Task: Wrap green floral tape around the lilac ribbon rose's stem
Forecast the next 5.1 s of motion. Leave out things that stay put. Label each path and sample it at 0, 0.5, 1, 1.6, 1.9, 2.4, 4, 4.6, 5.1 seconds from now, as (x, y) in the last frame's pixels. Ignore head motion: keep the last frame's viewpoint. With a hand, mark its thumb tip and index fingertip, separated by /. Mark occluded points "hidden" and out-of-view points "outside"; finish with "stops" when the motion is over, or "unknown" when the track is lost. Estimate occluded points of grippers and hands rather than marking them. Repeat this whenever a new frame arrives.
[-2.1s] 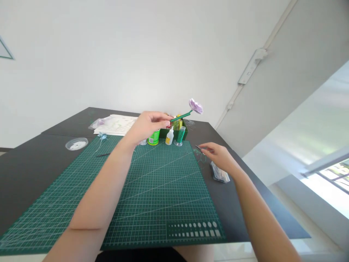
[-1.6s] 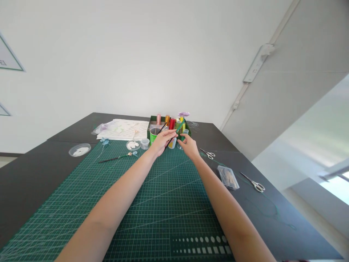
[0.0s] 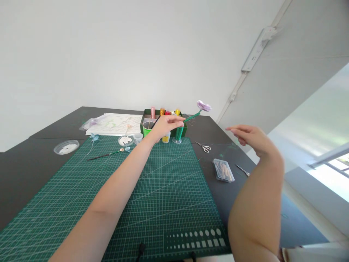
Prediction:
lilac ribbon rose with green stem: (195, 116) (215, 114) (218, 113) (209, 111) (209, 111) (209, 111) (175, 95) (196, 102) (201, 128)
thin green wrapping thread: (227, 146) (221, 156) (221, 155) (212, 157) (210, 158) (208, 161) (212, 168) (212, 168) (209, 169)
left hand: (184, 124)/(186, 121) (181, 123)/(190, 120) (182, 123)/(193, 121) (177, 121)/(188, 119) (176, 120)/(186, 118) (197, 124)/(200, 122) (168, 109)/(169, 108) (180, 122)/(183, 120) (174, 135)/(179, 133)
right hand: (229, 131)/(226, 132) (231, 127)/(225, 122) (187, 146)/(188, 145) (191, 136)/(190, 133) (190, 130)/(189, 124) (194, 129)/(191, 128) outside (202, 112)/(193, 105) (177, 149)/(173, 151)

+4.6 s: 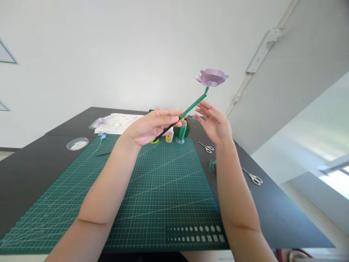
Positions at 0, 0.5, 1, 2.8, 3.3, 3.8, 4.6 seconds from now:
lilac ribbon rose with green stem: (196, 103) (201, 126) (207, 135) (46, 89) (82, 110) (112, 128) (166, 164)
thin green wrapping thread: (212, 166) (210, 169) (250, 192) (265, 198) (265, 198) (238, 173) hidden
left hand: (182, 121)/(184, 119) (176, 133)/(180, 131) (175, 137)/(182, 137) (46, 106)/(39, 99) unknown
right hand: (203, 112)/(195, 105) (180, 147)/(175, 149) (171, 140)/(165, 142) unknown

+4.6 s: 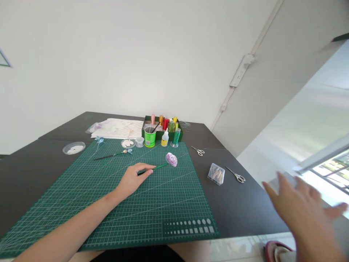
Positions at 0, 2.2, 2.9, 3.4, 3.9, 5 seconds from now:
lilac ribbon rose with green stem: (163, 165) (142, 150) (154, 161) (157, 159) (158, 161) (169, 185)
thin green wrapping thread: hidden hidden hidden (150, 165) (150, 168) (156, 172)
left hand: (153, 170)/(156, 169) (134, 156)/(138, 154) (144, 167)/(150, 164) (146, 166)/(151, 163) (148, 166)/(150, 164) (156, 184)/(156, 185)

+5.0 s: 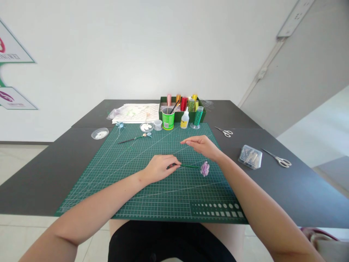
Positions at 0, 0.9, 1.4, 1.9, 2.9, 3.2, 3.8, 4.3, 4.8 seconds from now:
lilac ribbon rose with green stem: (193, 167) (191, 161) (180, 146) (162, 133) (175, 145) (174, 144) (174, 155) (192, 171) (194, 167)
thin green wrapping thread: (181, 154) (178, 155) (175, 152) (184, 142) (172, 153) (171, 152) (175, 153) stops
left hand: (178, 166)/(179, 166) (177, 161)/(177, 163) (171, 152)/(171, 151) (162, 140)/(157, 141) (175, 151)/(170, 152) (172, 150)/(168, 150) (173, 159)/(174, 158) (179, 173)/(182, 173) (176, 169)/(177, 168)
right hand: (184, 142)/(180, 145) (181, 148)/(177, 151) (179, 151)/(177, 155) (200, 135)/(197, 141) (170, 153)/(168, 153) (173, 152)/(171, 157) (179, 150)/(175, 156) (184, 142)/(177, 142) (180, 147)/(176, 146)

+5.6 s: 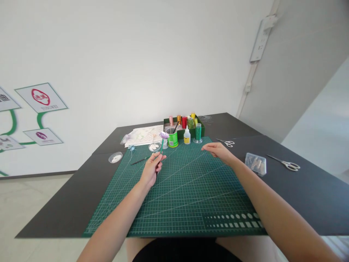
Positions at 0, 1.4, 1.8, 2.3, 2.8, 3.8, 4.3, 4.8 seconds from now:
lilac ribbon rose with green stem: (162, 146) (181, 158) (183, 156) (180, 156) (177, 155) (195, 179) stops
thin green wrapping thread: (185, 152) (179, 163) (181, 161) (179, 163) (176, 165) (185, 166) stops
left hand: (164, 155)/(161, 155) (181, 166)/(181, 167) (179, 165)/(182, 167) (179, 164)/(181, 170) (173, 162)/(172, 164) (184, 181)/(186, 182) (184, 180)/(185, 185) (185, 181)/(185, 186)
right hand: (202, 147)/(201, 152) (177, 163)/(179, 165) (179, 161)/(178, 164) (178, 162)/(177, 164) (179, 168)/(177, 171) (187, 157)/(183, 157) stops

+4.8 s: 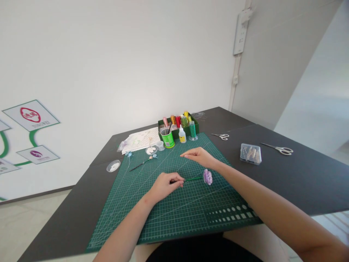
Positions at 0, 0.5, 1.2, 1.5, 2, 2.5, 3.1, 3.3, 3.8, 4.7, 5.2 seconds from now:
lilac ribbon rose with green stem: (195, 179) (185, 163) (169, 152) (174, 155) (175, 156) (194, 175) (201, 182) (198, 180) (195, 171) (178, 161) (195, 177)
thin green wrapping thread: (183, 167) (180, 164) (179, 156) (172, 161) (174, 167) (182, 167) (186, 170) (185, 169) (183, 167) (179, 174) (184, 168)
left hand: (183, 181)/(185, 185) (176, 171)/(177, 170) (167, 161)/(167, 157) (171, 163)/(172, 160) (170, 164)/(172, 161) (184, 180)/(186, 182) (188, 185)/(191, 187) (186, 183)/(189, 185) (182, 177)/(183, 177) (171, 167)/(174, 166) (185, 182)/(189, 181)
right hand: (183, 156)/(179, 157) (182, 164)/(181, 165) (186, 154)/(186, 153) (177, 164)/(173, 156) (177, 169)/(174, 173) (181, 157)/(178, 160) (182, 158)/(181, 161) (182, 158)/(182, 161) (182, 160)/(183, 163) (184, 177)/(183, 181) (185, 157)/(180, 161)

